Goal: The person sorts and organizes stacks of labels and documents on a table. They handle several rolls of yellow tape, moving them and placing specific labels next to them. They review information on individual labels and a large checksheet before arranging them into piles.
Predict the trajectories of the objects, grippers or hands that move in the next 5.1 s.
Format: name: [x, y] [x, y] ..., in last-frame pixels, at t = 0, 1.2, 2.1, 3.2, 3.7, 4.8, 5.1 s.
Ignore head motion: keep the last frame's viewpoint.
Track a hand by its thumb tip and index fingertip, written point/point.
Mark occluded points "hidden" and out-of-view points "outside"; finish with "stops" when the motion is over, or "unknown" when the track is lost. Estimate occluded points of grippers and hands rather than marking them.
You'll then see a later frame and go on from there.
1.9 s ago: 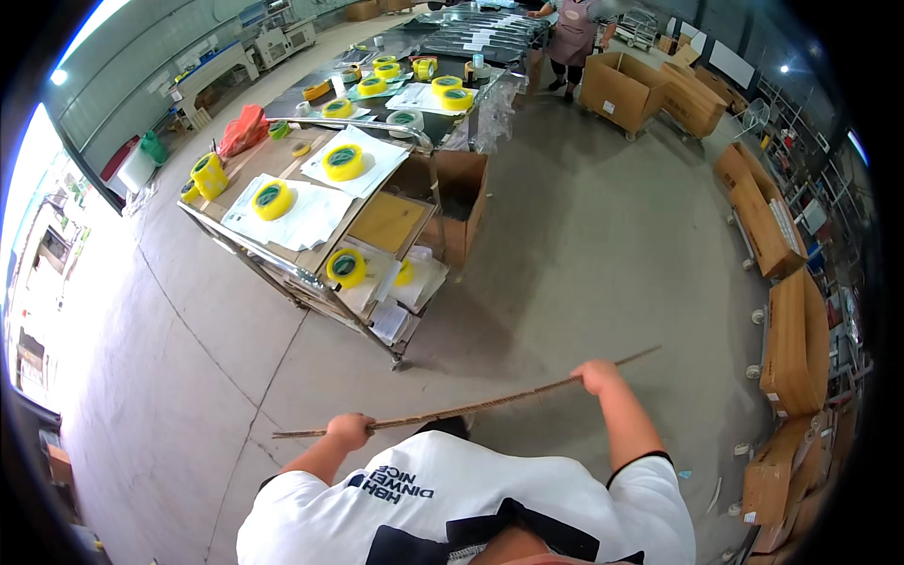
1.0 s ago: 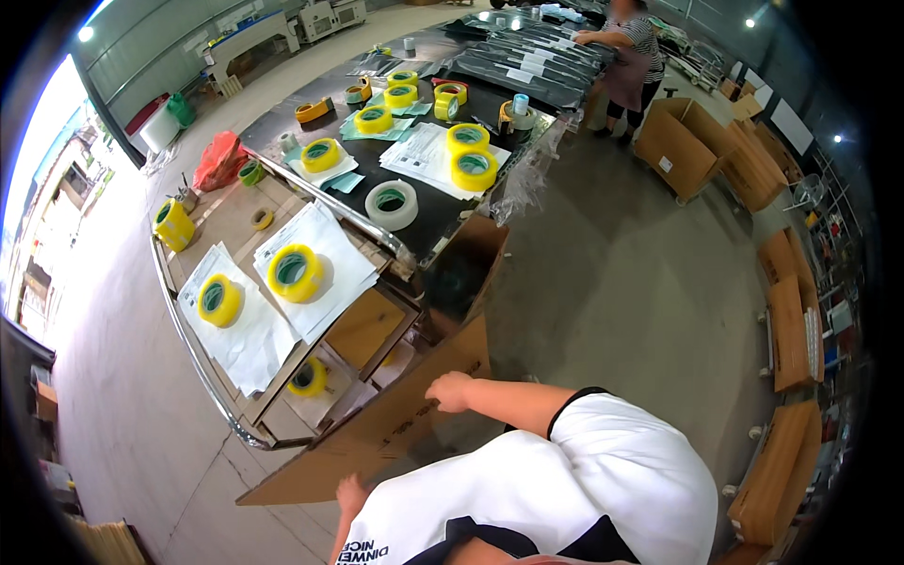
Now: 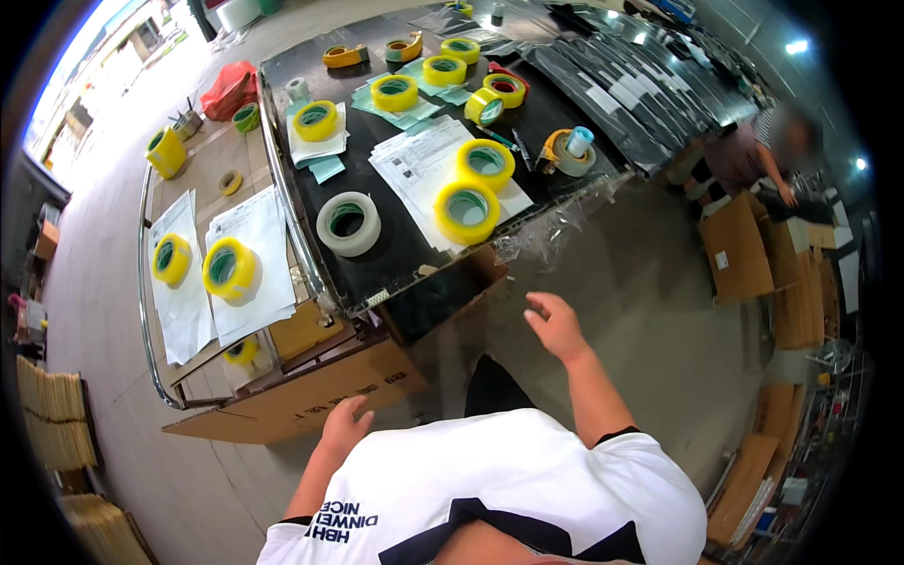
yellow tape roll: [466, 212] [454, 228] [430, 237] [427, 226] stops
yellow tape roll: [484, 164] [487, 163] [490, 193] [490, 183] stops
bunch of white shipping labels: hidden hidden hidden [381, 115] [395, 129] [379, 134] [344, 140]
left hand: [372, 416]/[364, 401] [460, 267]/[459, 249] [437, 269]/[432, 250] [389, 128]/[361, 109] [395, 129]/[373, 101] [377, 130]/[359, 131] [334, 144]/[320, 145]
right hand: [529, 315]/[530, 296] [502, 191]/[499, 171] [506, 220]/[497, 202] [410, 99]/[412, 94] [406, 98]/[407, 91] [400, 106]/[401, 97] [401, 117]/[398, 106]

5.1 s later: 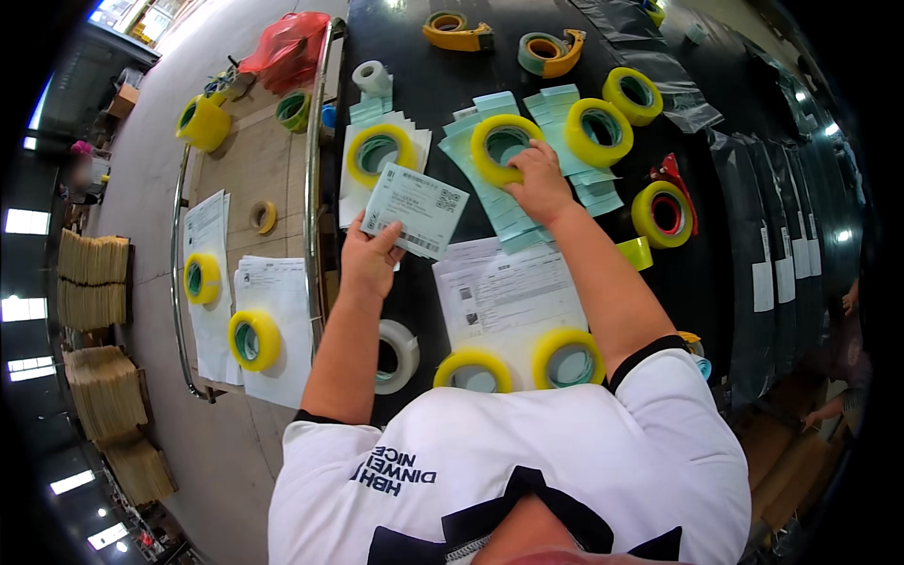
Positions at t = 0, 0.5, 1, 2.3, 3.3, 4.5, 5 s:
bunch of white shipping labels: [415, 210] [458, 251] [464, 262] [471, 273] [475, 327] [490, 315] [486, 324]
left hand: [397, 223]/[382, 203] [430, 267]/[421, 245] [422, 274]/[421, 262] [416, 293]/[399, 270] [451, 292]/[443, 252] [455, 323]/[440, 285] [439, 338]/[437, 315]
right hand: [511, 184]/[515, 161] [486, 259]/[482, 240] [500, 258]/[493, 249] [549, 256]/[521, 245] [497, 304]/[494, 305] [517, 283]/[513, 278] [512, 331]/[501, 322]

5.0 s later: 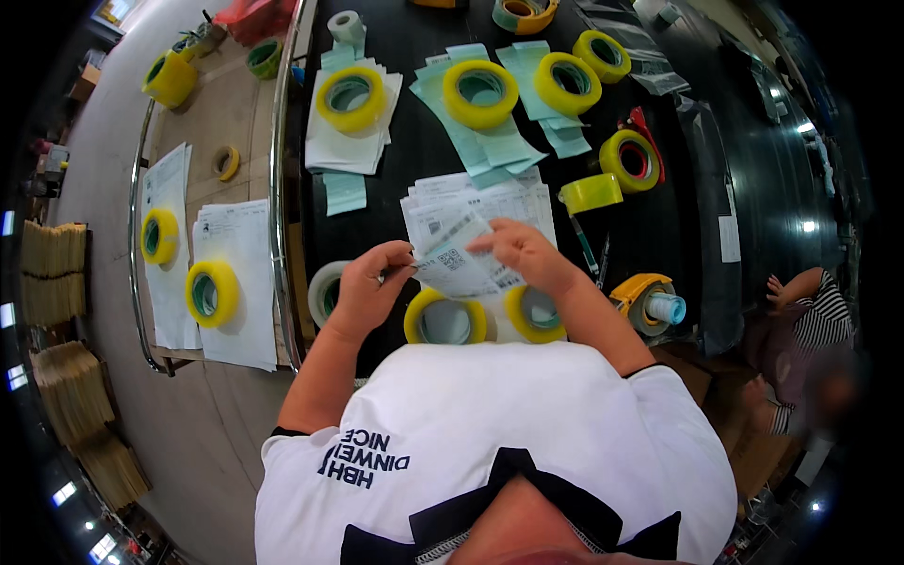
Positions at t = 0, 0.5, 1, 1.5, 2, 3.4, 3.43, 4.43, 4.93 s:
bunch of white shipping labels: [459, 256] [452, 248] [453, 238] [422, 270] [435, 252] [618, 299] [615, 301] [576, 267] [507, 250]
left hand: [409, 274]/[408, 248] [423, 262]/[401, 233] [416, 245]/[406, 223] [361, 249]/[373, 247] [376, 238]/[386, 236] [396, 360]/[406, 336] [396, 360]/[407, 336] [458, 283]/[465, 262] [486, 250]/[478, 235]
right hand: [488, 261]/[474, 254] [474, 251]/[473, 248] [473, 249]/[485, 247] [499, 217]/[458, 244] [480, 244]/[474, 240] [668, 332]/[673, 318] [666, 333]/[670, 320] [579, 287]/[582, 276] [533, 265]/[526, 245]

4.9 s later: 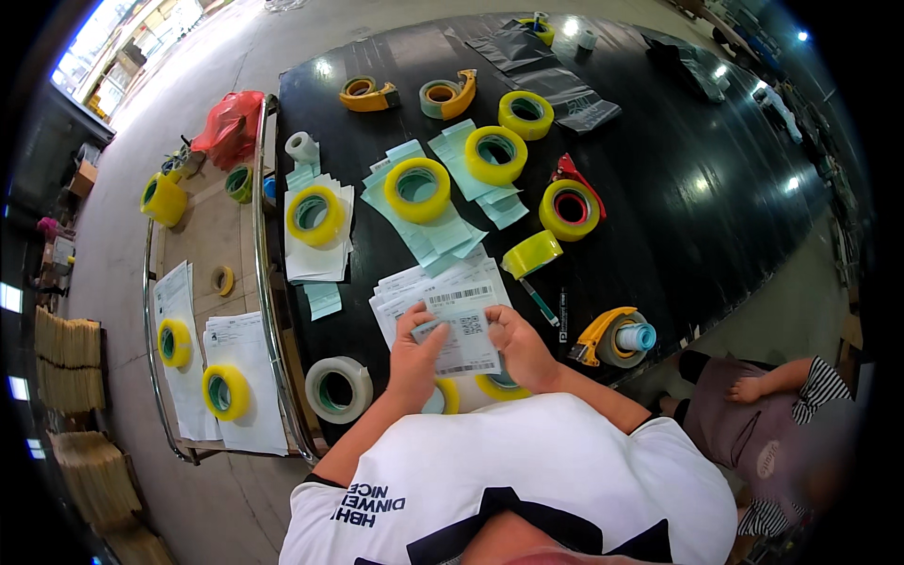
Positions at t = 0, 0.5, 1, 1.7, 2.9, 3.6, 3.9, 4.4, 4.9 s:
bunch of white shipping labels: [460, 326] [470, 299] [455, 297] [484, 298] [554, 250] [497, 300] [484, 301] [449, 306] [491, 314]
left hand: [442, 330]/[434, 318] [457, 319]/[420, 272] [436, 307]/[420, 279] [398, 316]/[395, 306] [393, 320]/[393, 319] [380, 316]/[388, 321] [378, 317]/[387, 323] [383, 313]/[387, 318] [402, 345]/[385, 292]
right hand: [486, 334]/[477, 318] [471, 321]/[466, 296] [466, 286]/[468, 270] [506, 282]/[502, 278] [546, 263]/[532, 278] [502, 279]/[490, 276] [490, 281]/[477, 272] [460, 289]/[447, 284] [499, 294]/[482, 278]

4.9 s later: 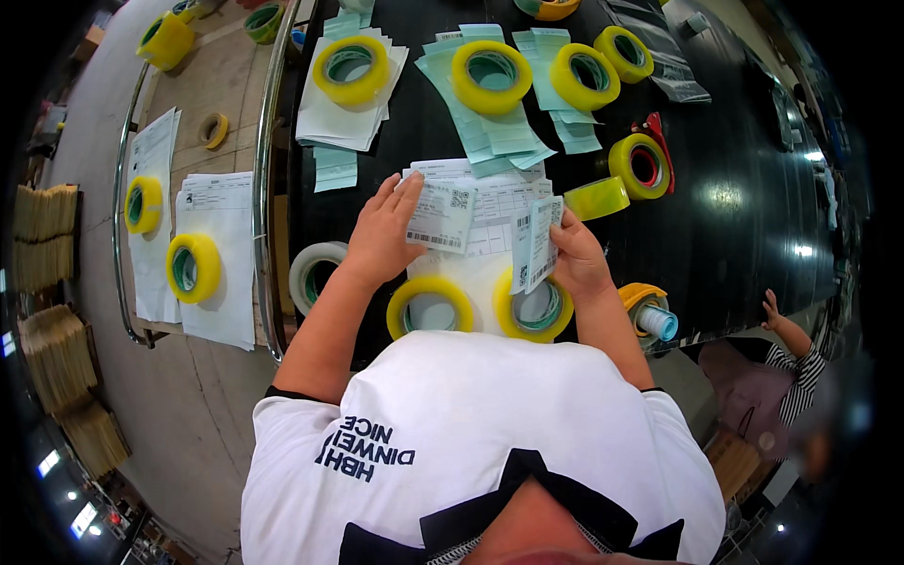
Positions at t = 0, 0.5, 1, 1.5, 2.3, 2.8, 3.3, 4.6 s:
bunch of white shipping labels: [535, 243] [543, 241] [542, 237] [539, 236] [536, 244] [512, 272] [439, 240] [388, 232]
folded white shipping label: [439, 216] [435, 217] [434, 215] [433, 216] [430, 248] [464, 256] hidden hidden
left hand: [416, 245]/[416, 179] [411, 248]/[417, 172] [410, 248]/[415, 177] [410, 246]/[419, 173] [393, 270]/[398, 269] [425, 281]/[426, 287] [387, 222]/[369, 238] [395, 189]/[393, 175]
right hand: [552, 225]/[538, 200] [564, 229]/[550, 204] [562, 226]/[548, 203] [560, 226]/[546, 204] [561, 232]/[544, 209] [540, 258]/[518, 235] [499, 301]/[497, 301] [450, 308]/[443, 305]

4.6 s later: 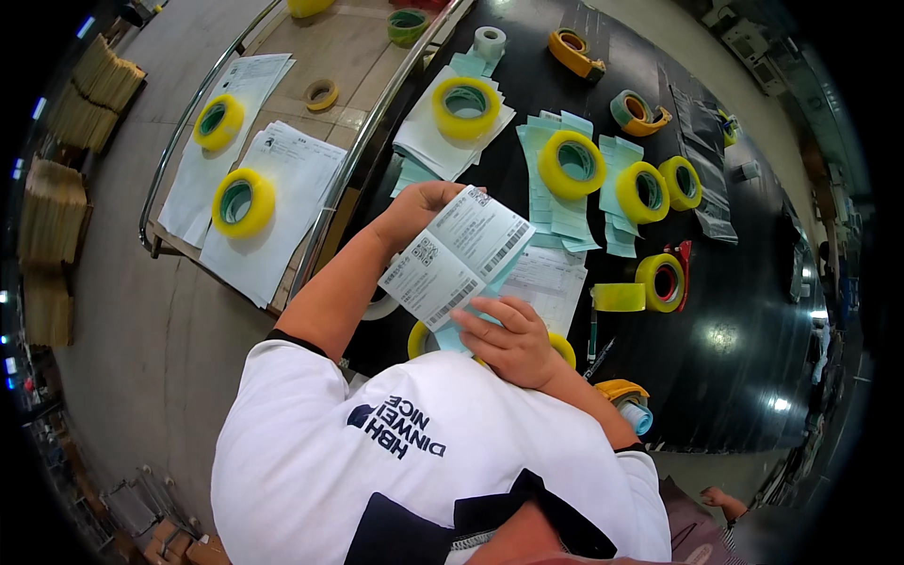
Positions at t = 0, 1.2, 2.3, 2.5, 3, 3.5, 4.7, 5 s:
yellow tape roll: [431, 340] [431, 340] [431, 340] [431, 340] [453, 337] [466, 317] stops
yellow tape roll: [571, 164] [571, 164] [571, 164] [571, 164] [571, 164] [569, 161] [575, 175] [599, 180]
bunch of white shipping labels: [456, 257] [531, 283] [482, 274] [486, 286] [480, 284] [494, 279] stops
left hand: [470, 225]/[473, 212] [490, 266]/[506, 264] [462, 271]/[460, 245] [464, 284]/[462, 247] [431, 325]/[443, 300] [500, 195]/[503, 181] [533, 134]/[535, 116] [552, 136]/[550, 115]
right hand: [478, 342]/[473, 337] [566, 281]/[556, 266] [529, 306]/[537, 278] [500, 278]/[503, 249] [493, 275]/[484, 254] [560, 193]/[570, 170] [548, 206]/[573, 189] [572, 201]/[597, 196]

